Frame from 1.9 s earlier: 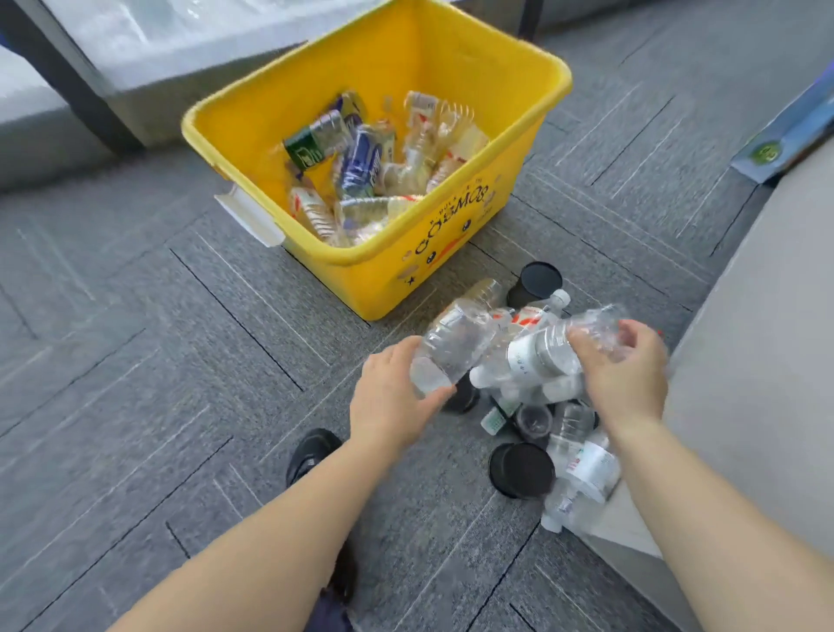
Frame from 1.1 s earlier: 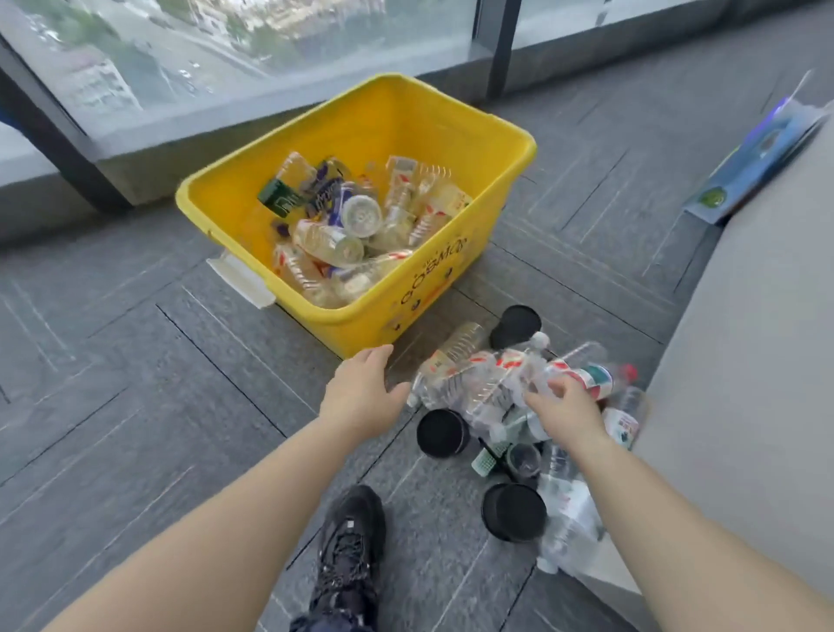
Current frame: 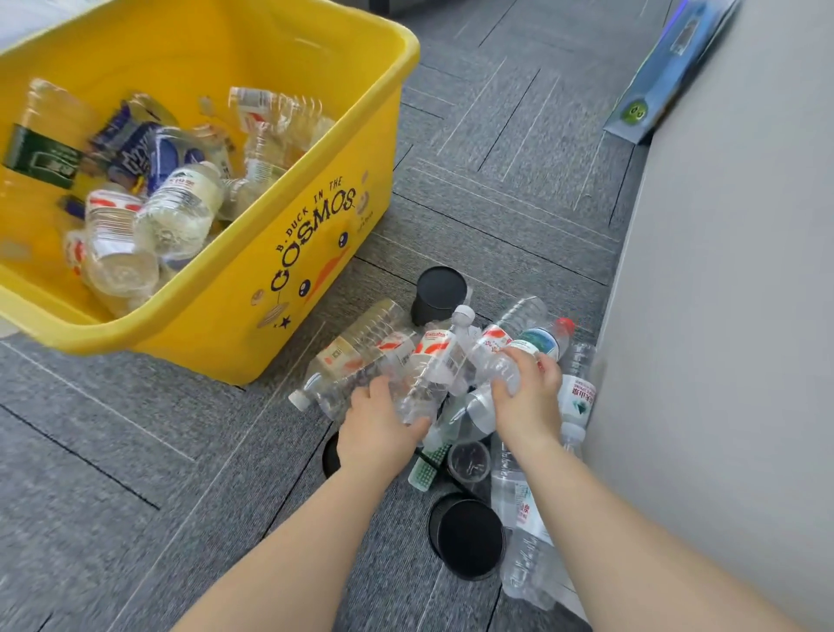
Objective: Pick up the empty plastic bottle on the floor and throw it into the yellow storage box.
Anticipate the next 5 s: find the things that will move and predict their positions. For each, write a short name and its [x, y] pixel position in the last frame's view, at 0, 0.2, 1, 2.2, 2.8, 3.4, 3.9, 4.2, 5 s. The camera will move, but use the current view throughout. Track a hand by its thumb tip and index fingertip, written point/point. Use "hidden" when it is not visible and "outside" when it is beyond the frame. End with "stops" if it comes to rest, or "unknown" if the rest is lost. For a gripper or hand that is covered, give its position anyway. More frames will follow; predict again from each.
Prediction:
white-capped bottle with orange-red label: [433, 365] [403, 368] [182, 121] stops
red-capped bottle with green label: [528, 352] [500, 345] [263, 180] stops
white-capped bottle with white label: [472, 413] [472, 413] hidden [491, 401] [321, 261] [146, 145] stops
large clear water bottle: [533, 534] [533, 534] [533, 534] [535, 522] [428, 362] [181, 214] stops
large clear water bottle: [507, 482] [507, 482] [507, 482] [507, 482] [507, 482] [507, 482] [513, 494] [512, 481] [513, 458]
clear bottle with orange-red label: [371, 367] [371, 367] [371, 367] [371, 367] [371, 367] [371, 367] [371, 367] [371, 367] [398, 359]
left hand: [427, 412]/[386, 376] [394, 396]/[355, 368] [80, 319]/[44, 265] [449, 449]/[434, 406] [190, 262]/[171, 255] [183, 372]/[142, 302] [361, 432]/[329, 387] [362, 412]/[317, 374] [375, 395]/[347, 374]
right hand: [497, 377]/[503, 347] [508, 352]/[517, 320] [362, 342]/[393, 298] [535, 479]/[570, 432] [398, 311]/[469, 249] [430, 380]/[465, 361] [495, 473]/[529, 465] [489, 484]/[542, 468] [493, 459]/[537, 444]

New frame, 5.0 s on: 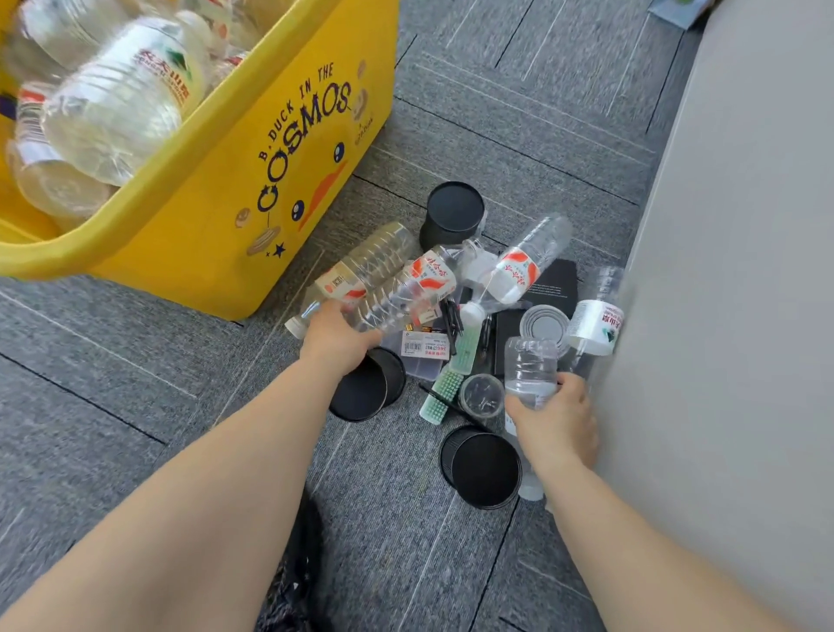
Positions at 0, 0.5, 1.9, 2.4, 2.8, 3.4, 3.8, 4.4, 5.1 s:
large clear water bottle: [530, 391] [513, 325] [91, 12] stops
clear bottle with orange-red label: [407, 289] [376, 235] outside stops
ribbed bottle with orange-red label: [354, 276] hidden [358, 274] [358, 279] [371, 254] [348, 244] [351, 268] outside outside
small bottle with white mountain label: [596, 323] [596, 323] [600, 319] [590, 319] [589, 320] [540, 329] [543, 330] outside outside
left hand: [383, 328]/[352, 307] [326, 278]/[277, 244] [351, 316]/[324, 275] [344, 321]/[319, 281] [365, 304]/[339, 266] [343, 293]/[289, 237] [343, 320]/[300, 265] outside [337, 246]/[316, 189]
right hand: [511, 393]/[558, 377] [490, 321]/[550, 293] [536, 347]/[603, 329] [551, 348]/[599, 326] [546, 353]/[606, 327] [513, 342]/[572, 345] [505, 328]/[571, 333] outside [496, 273]/[516, 272]

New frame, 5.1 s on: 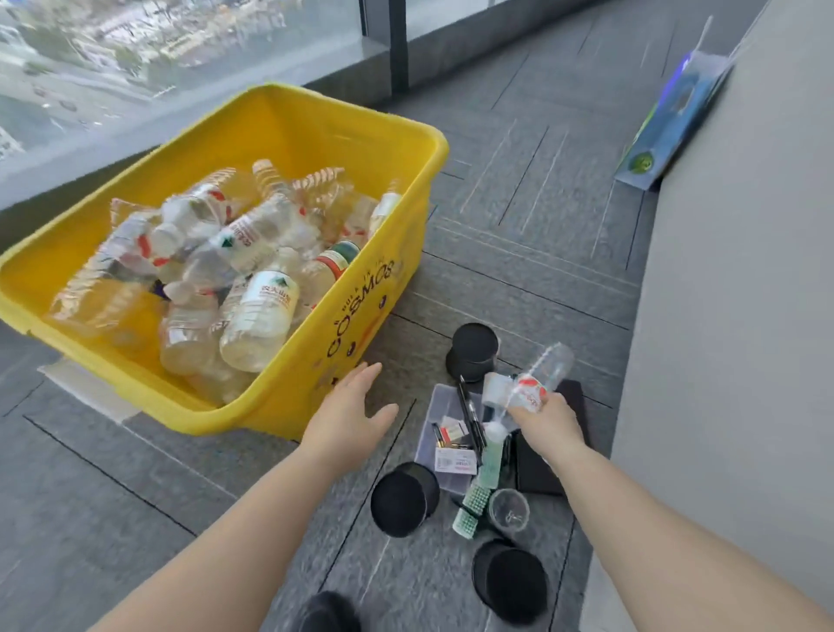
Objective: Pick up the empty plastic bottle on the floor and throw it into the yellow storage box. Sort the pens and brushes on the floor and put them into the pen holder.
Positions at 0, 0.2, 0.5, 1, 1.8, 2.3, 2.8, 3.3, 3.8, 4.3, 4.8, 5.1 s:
slim bottle with orange-red label: [532, 388] [531, 391] [530, 390] [536, 388] [327, 211] [327, 211] hidden hidden hidden hidden hidden hidden
black mesh pen holder: [404, 499] [404, 499] [404, 499] [415, 493] [414, 504] [416, 444] [404, 427] [394, 437] [393, 437] [398, 432] stops
thin black pencil: [485, 523] [485, 523] [485, 523] [485, 523] [485, 523] [485, 523] [485, 523] [485, 523] [462, 480] [484, 409] [474, 422] [476, 420]
bunch of black pens: [469, 417] [469, 417] [469, 417] [469, 417] [469, 417] [469, 417] [469, 417] [469, 417] [469, 417] [468, 410] [461, 410] [451, 388]
left hand: [397, 399]/[380, 355] [411, 414]/[397, 378] [430, 459]/[406, 417] [434, 523]/[402, 459] [398, 470]/[396, 482] [370, 433]/[377, 433] [373, 428]/[374, 428] [379, 451]/[363, 443] [388, 449]/[363, 430] [419, 453]/[373, 402] stops
right hand: [512, 407]/[528, 403] [513, 414]/[540, 394] [500, 403]/[534, 375] [507, 400]/[548, 381] [443, 309]/[448, 309] [455, 433]/[454, 437] [417, 448]/[405, 440] [461, 479]/[462, 475] [456, 475]/[461, 477] [473, 420]/[482, 416] [468, 433]/[480, 429] [456, 413]/[456, 413]

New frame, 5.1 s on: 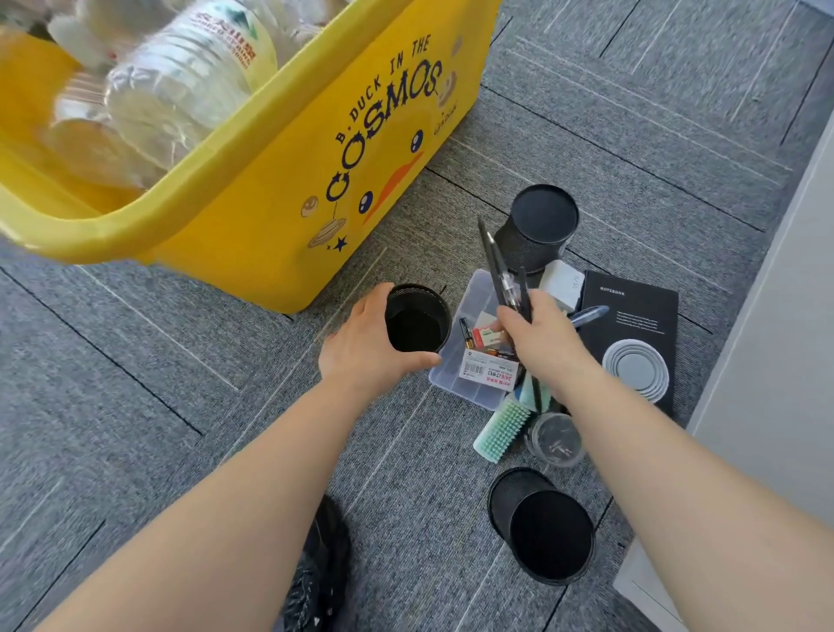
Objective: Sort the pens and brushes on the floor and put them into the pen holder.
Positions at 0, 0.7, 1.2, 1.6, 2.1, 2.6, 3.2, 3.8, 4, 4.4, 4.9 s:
thin black pencil: [528, 319] [499, 326] [521, 265] [467, 279] [476, 233] [407, 318] [443, 311] stops
bunch of black pens: [500, 270] [438, 330] [429, 333] stops
left hand: [441, 353]/[389, 278] [432, 359]/[372, 288] [428, 361]/[371, 290] [428, 361]/[370, 292] [428, 356]/[370, 290] [428, 354]/[371, 291] [428, 354]/[373, 291] stops
right hand: [501, 306]/[502, 306] [457, 319]/[457, 325] [552, 216]/[523, 244] [474, 253]/[463, 268] [487, 239]/[463, 249] [448, 293]/[425, 283] [562, 353]/[558, 338] [568, 362]/[566, 344] [562, 359]/[577, 358] [564, 352]/[597, 346] [568, 357]/[587, 357]

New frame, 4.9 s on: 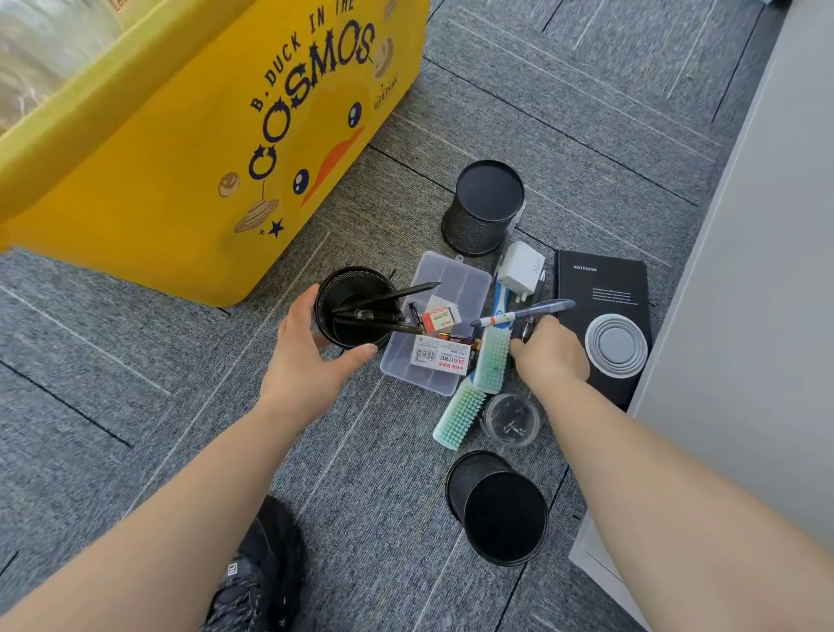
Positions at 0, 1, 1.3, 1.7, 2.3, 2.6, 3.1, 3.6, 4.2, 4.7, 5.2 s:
translucent blue pen: [524, 313] [537, 312] [546, 315] [574, 295] [551, 290] [572, 289] [577, 212] [544, 188] [560, 174] [580, 169] [618, 164]
pair of black pens with silver tips: [528, 321] [520, 329] [535, 287] [572, 276] [532, 287] [545, 272] [564, 207] [528, 199] [542, 194] [566, 189] [608, 168]
gray pen with clear cap: hidden [512, 238] [512, 238] [512, 238] [512, 238] [512, 238] [512, 238] [512, 238] [512, 238] [539, 198] [558, 190]
right hand: [520, 337]/[539, 336] [506, 311]/[517, 323] [522, 308]/[524, 317] [550, 296]/[551, 296] [521, 310]/[546, 319] [529, 304]/[541, 311] [541, 240]/[546, 245] [525, 229]/[529, 233] [520, 224]/[541, 234] [532, 219]/[546, 227] [562, 208]/[576, 203]

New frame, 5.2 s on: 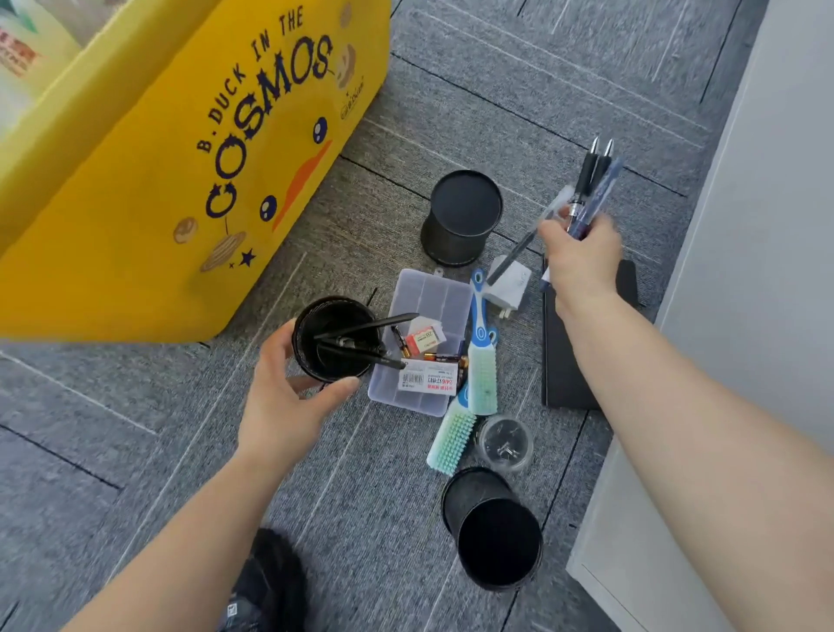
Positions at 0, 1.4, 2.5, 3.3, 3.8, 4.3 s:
black mesh pen holder: [336, 340] [320, 358] [326, 374] [295, 340] [284, 356] [284, 356]
translucent blue pen: [593, 203] [373, 307] [301, 350] stops
pair of black pens with silver tips: [588, 182] [379, 263] [282, 310] stops
gray pen with clear cap: [530, 235] [283, 387] [232, 353] stops
left hand: [356, 378]/[297, 319] [353, 392]/[287, 311] [354, 398]/[282, 358] [329, 365]/[245, 308] [339, 367]/[302, 331] [337, 364]/[315, 331]
right hand: [543, 221]/[558, 216] [350, 299]/[349, 300] [370, 336]/[391, 318] [472, 271]/[457, 247] [454, 275]/[472, 214] [459, 273]/[476, 193]

